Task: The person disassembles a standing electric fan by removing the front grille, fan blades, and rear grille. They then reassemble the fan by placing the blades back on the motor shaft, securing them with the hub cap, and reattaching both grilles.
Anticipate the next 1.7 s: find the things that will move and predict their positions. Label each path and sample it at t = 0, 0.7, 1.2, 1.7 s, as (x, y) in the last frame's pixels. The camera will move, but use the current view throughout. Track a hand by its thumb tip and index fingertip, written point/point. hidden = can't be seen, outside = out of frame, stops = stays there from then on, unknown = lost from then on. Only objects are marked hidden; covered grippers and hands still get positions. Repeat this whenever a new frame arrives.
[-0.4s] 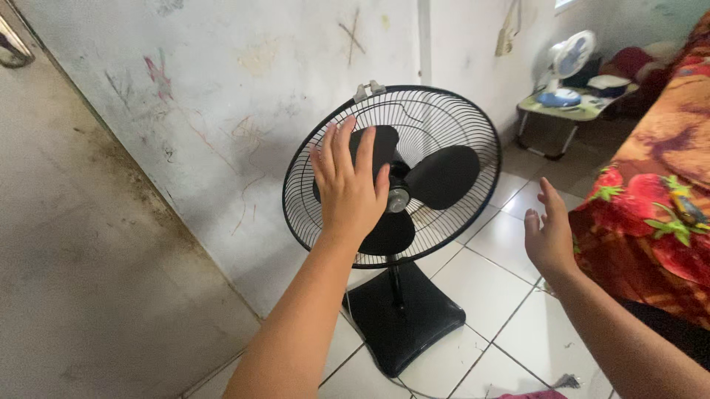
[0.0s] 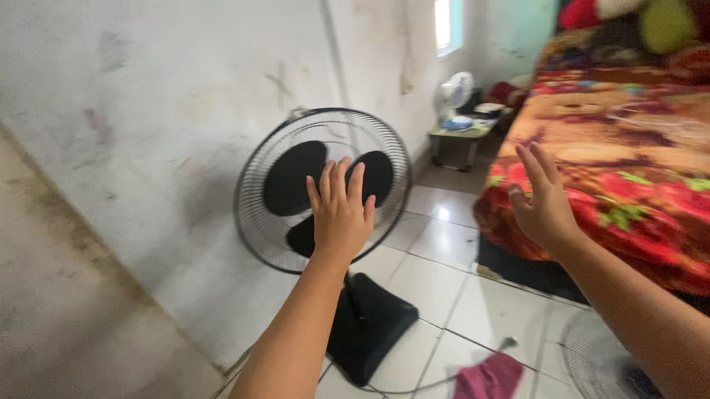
round black wire front fan grille: (635, 375) (635, 375) (635, 375) (629, 342)
left hand: (372, 199)/(360, 165) (617, 243)/(624, 207) (692, 306)/(693, 278) (645, 344)/(647, 323)
right hand: (512, 187)/(519, 148) outside outside outside

